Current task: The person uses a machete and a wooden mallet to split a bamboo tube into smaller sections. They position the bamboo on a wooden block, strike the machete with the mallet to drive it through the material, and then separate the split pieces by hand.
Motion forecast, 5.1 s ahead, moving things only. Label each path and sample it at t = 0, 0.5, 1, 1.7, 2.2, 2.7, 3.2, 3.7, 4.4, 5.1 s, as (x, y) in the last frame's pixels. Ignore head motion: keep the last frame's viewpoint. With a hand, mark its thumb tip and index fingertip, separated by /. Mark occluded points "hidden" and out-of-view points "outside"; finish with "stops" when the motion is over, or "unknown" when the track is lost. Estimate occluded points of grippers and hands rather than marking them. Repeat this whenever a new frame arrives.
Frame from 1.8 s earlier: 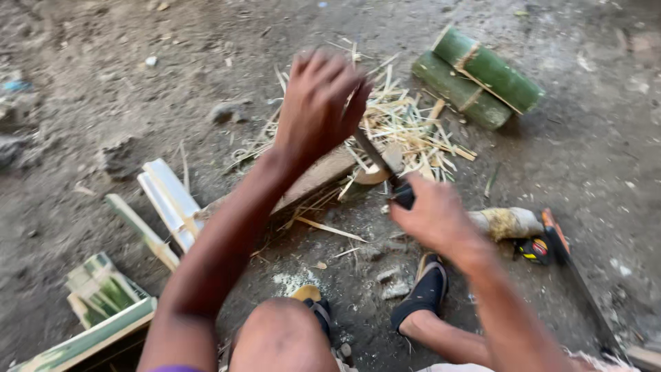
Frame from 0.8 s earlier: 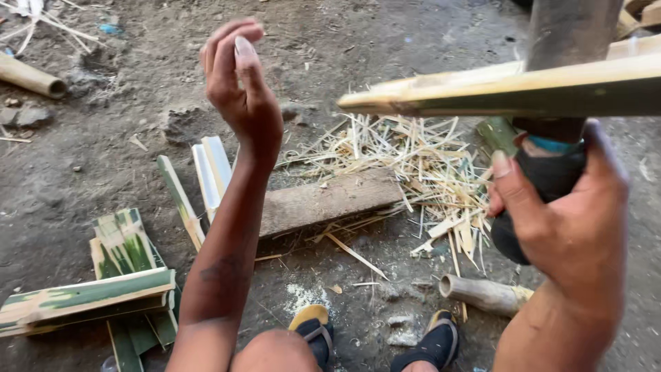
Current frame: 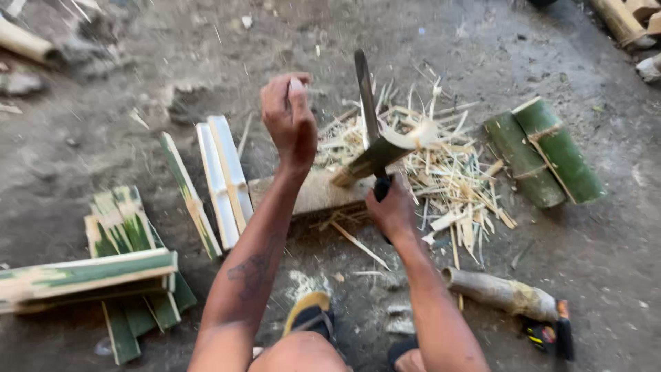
black-handled machete: (371, 129) (381, 175) (350, 202) (320, 209) (305, 200) (307, 201) (355, 205) (342, 204) (342, 221) (331, 200)
green bamboo section: (378, 156) (385, 154) (396, 150) (313, 174) (209, 210) (211, 196) (312, 183) (325, 188) (333, 214) (334, 215)
split bamboo slat: hidden hidden hidden (338, 129) (209, 122) (223, 164) stops
left hand: (293, 90)/(304, 86) (303, 102)/(310, 94) (419, 159)/(410, 113) (345, 133)/(335, 135) (183, 121)/(177, 118) (210, 117)/(206, 119) (327, 175)/(315, 145) (325, 188)/(307, 157) (320, 226)/(313, 209) (322, 237)/(307, 218)
right hand: (370, 185)/(389, 176) (374, 188)/(382, 183) (345, 205)/(361, 196) (317, 227)/(328, 217) (304, 234)/(314, 231) (308, 235)/(318, 234) (351, 254)/(362, 248) (345, 246)/(356, 240) (346, 277)/(353, 283) (341, 266)/(346, 271)

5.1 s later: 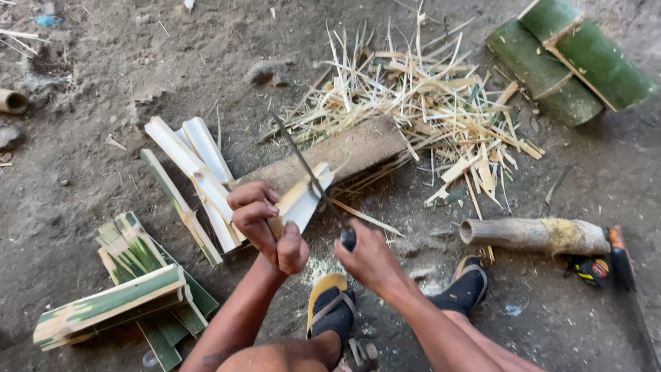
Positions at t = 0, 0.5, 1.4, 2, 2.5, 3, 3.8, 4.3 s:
black-handled machete: (312, 178) (262, 191) (305, 200) (301, 217) (329, 171) (349, 197) (311, 189) (317, 186)
green bamboo section: (299, 202) (297, 193) (303, 203) (302, 195) (297, 194) (295, 173) (306, 210) (315, 201)
left hand: (292, 228)/(269, 213) (281, 224)/(257, 207) (282, 230)/(266, 220) (278, 219)/(256, 209) (279, 215)/(256, 205) (265, 182)/(266, 160) (306, 253)/(288, 220) (317, 237)/(296, 207)
right hand: (338, 246)/(345, 250) (322, 243)/(328, 233) (336, 273)/(345, 261) (332, 247)/(339, 240) (345, 220)/(354, 215) (354, 237)/(360, 239) (338, 271)/(344, 261) (336, 250)/(346, 246)

